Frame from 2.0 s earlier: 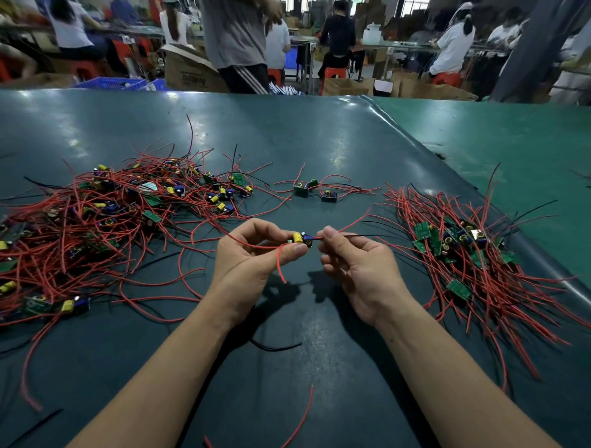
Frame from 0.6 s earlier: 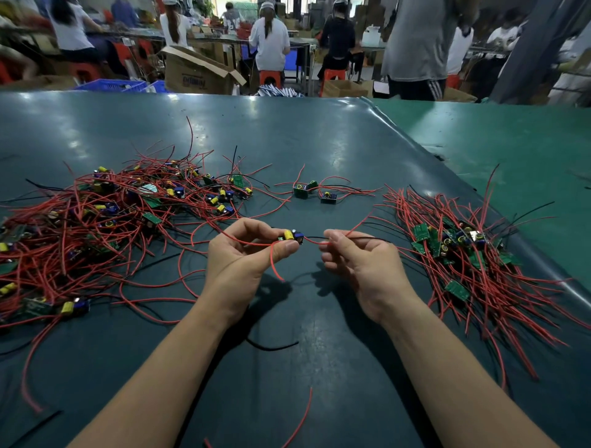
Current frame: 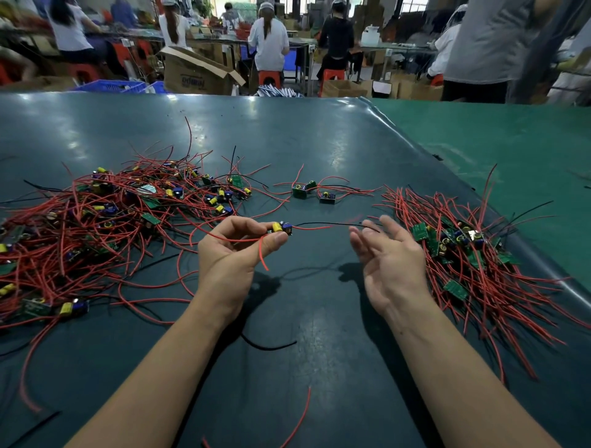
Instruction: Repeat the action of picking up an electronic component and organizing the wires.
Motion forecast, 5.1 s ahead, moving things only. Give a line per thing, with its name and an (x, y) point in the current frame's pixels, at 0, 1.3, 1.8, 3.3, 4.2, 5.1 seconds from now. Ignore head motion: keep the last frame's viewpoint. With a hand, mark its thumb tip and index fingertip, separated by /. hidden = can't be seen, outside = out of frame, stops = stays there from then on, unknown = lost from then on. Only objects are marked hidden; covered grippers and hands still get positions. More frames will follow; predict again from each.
small circuit board with red and black wires: (281, 227) (305, 247) (303, 243) (299, 263) (300, 271) (297, 265)
left hand: (284, 240)/(263, 232) (305, 261)/(283, 250) (302, 257)/(281, 246) (300, 247)/(308, 261) (297, 253)/(309, 256) (303, 246)/(299, 256)
right hand: (359, 233)/(371, 214) (358, 225)/(359, 209) (362, 226)/(363, 215) (302, 244)/(295, 243) (317, 250)/(299, 240) (306, 251)/(297, 240)

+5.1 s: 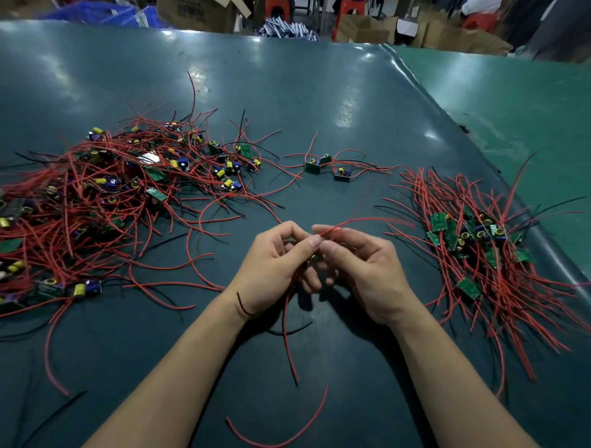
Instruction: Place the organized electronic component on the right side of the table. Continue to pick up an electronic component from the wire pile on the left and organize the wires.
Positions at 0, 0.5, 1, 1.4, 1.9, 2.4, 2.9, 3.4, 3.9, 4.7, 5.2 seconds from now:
small circuit board with red and black wires: (311, 259) (319, 258) (322, 254) (324, 257) (329, 259) (311, 264) (327, 240) (330, 234) (430, 196) (465, 226) (465, 226)
small circuit board with red and black wires: (156, 194) (156, 194) (156, 194) (156, 194) (156, 194) (156, 194) (156, 194) (156, 194) (156, 194) (156, 194) (173, 206)
left hand: (318, 239)/(313, 249) (324, 245)/(326, 250) (319, 249)/(314, 254) (320, 252)/(322, 248) (326, 255)/(332, 259) (321, 248)/(326, 252) (319, 229)/(326, 217) (319, 247)/(318, 197) (292, 225)/(280, 176) (208, 216)/(212, 202) (201, 208)/(174, 194)
right hand: (321, 246)/(312, 232) (328, 240)/(319, 238) (331, 236)/(323, 240) (327, 237)/(324, 237) (331, 234)/(325, 236) (413, 205)/(405, 209) (324, 246)/(308, 245) (332, 228)/(310, 230) (436, 203)/(421, 192) (379, 218)/(363, 215) (374, 220)/(357, 216)

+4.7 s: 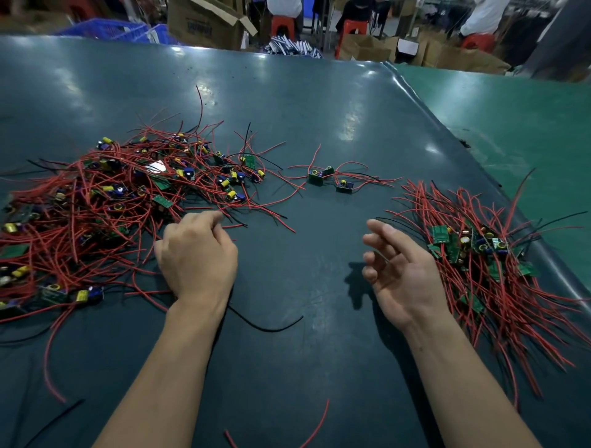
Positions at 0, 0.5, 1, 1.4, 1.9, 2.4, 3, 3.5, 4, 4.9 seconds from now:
small circuit board with red and black wires: (163, 201) (178, 214) (193, 225) (205, 232) (184, 194) (310, 228) (319, 237) (323, 246) (314, 240) (313, 238)
left hand: (211, 225)/(216, 211) (204, 216)/(179, 203) (203, 213)/(191, 207) (221, 216)/(208, 220) (189, 202)/(162, 187) (304, 241)/(293, 212) (321, 248)/(313, 233) (324, 258)/(318, 242) (313, 252)/(308, 234) (314, 251)/(307, 235)
right hand: (381, 228)/(365, 225) (376, 231)/(359, 227) (374, 231)/(358, 227) (373, 231)/(357, 228) (370, 234)/(356, 229) (335, 236)/(316, 238) (357, 227)/(348, 230) (374, 235)/(375, 215) (394, 228)/(415, 207) (381, 216)/(353, 229)

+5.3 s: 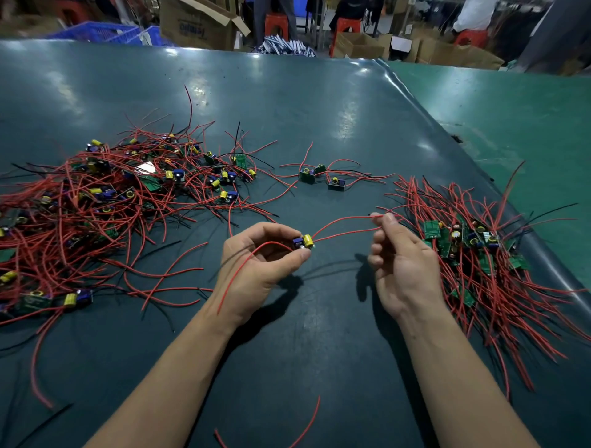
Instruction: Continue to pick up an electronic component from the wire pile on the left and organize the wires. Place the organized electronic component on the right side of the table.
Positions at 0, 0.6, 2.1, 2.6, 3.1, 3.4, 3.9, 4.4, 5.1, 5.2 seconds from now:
small circuit board with red and black wires: (304, 241) (301, 235) (304, 269) (307, 279) (310, 284) (308, 286) (310, 281) (312, 283) (305, 280) (305, 279)
left hand: (308, 256)/(299, 241) (303, 246)/(296, 230) (314, 250)/(322, 274) (326, 257)/(326, 274) (331, 268)/(330, 283) (328, 264)/(327, 282) (327, 264)/(326, 283) (329, 268)/(327, 287) (324, 262)/(320, 279) (327, 258)/(322, 277)
right hand: (379, 217)/(368, 218) (369, 222)/(362, 224) (343, 243)/(323, 248) (348, 227)/(333, 245) (344, 235)/(336, 232) (342, 234)/(351, 237) (363, 224)/(354, 222) (378, 223)/(369, 218) (371, 219)/(359, 226) (382, 216)/(369, 224)

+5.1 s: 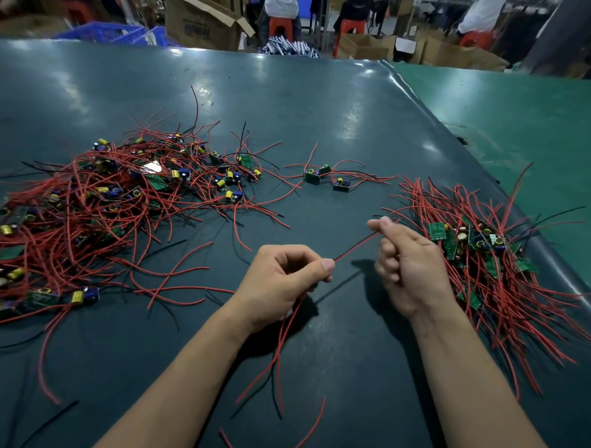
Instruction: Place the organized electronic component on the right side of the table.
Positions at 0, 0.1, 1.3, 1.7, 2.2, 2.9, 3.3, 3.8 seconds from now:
small circuit board with red and black wires: (309, 280) (309, 279) (487, 264) stops
small circuit board with red and black wires: (234, 196) (234, 196) (234, 196) (236, 203) (311, 248) (324, 257) (315, 238) (314, 238)
left hand: (330, 262)/(326, 280) (332, 258)/(327, 277) (248, 217)/(243, 208) (224, 225)/(225, 218) (308, 247)/(308, 235) (329, 249)/(325, 252) (310, 244)/(313, 227) (316, 243)/(308, 229)
right hand: (376, 220)/(365, 226) (388, 217)/(375, 225) (408, 215)/(388, 224) (395, 215)/(373, 228) (323, 248)/(319, 238) (330, 236)/(323, 237) (336, 231)/(336, 231) (341, 224)/(333, 231)

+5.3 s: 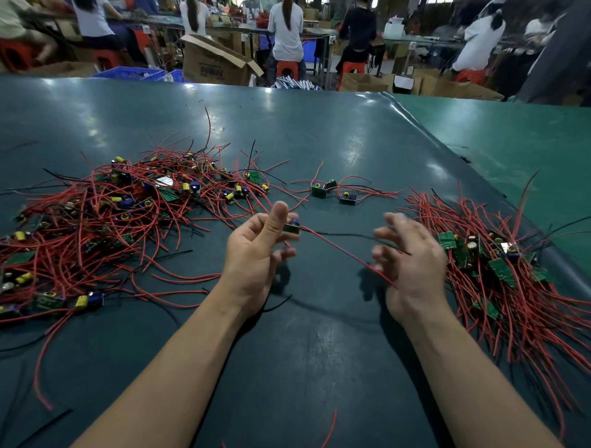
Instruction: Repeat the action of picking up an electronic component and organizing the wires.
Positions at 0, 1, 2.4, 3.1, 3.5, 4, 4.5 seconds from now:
small circuit board with red and black wires: (291, 227) (313, 278) (323, 267) (361, 230) (500, 269) stops
left hand: (283, 206)/(286, 219) (343, 258)/(333, 275) (330, 244)/(346, 245) (302, 249)/(311, 245) (250, 213)/(255, 214) (249, 233)/(249, 224) (204, 222)/(191, 207)
right hand: (393, 217)/(384, 218) (382, 223)/(376, 225) (333, 235)/(332, 276) (366, 222)/(369, 248) (445, 211)/(421, 222) (347, 235)/(343, 247) (343, 237)/(341, 250)

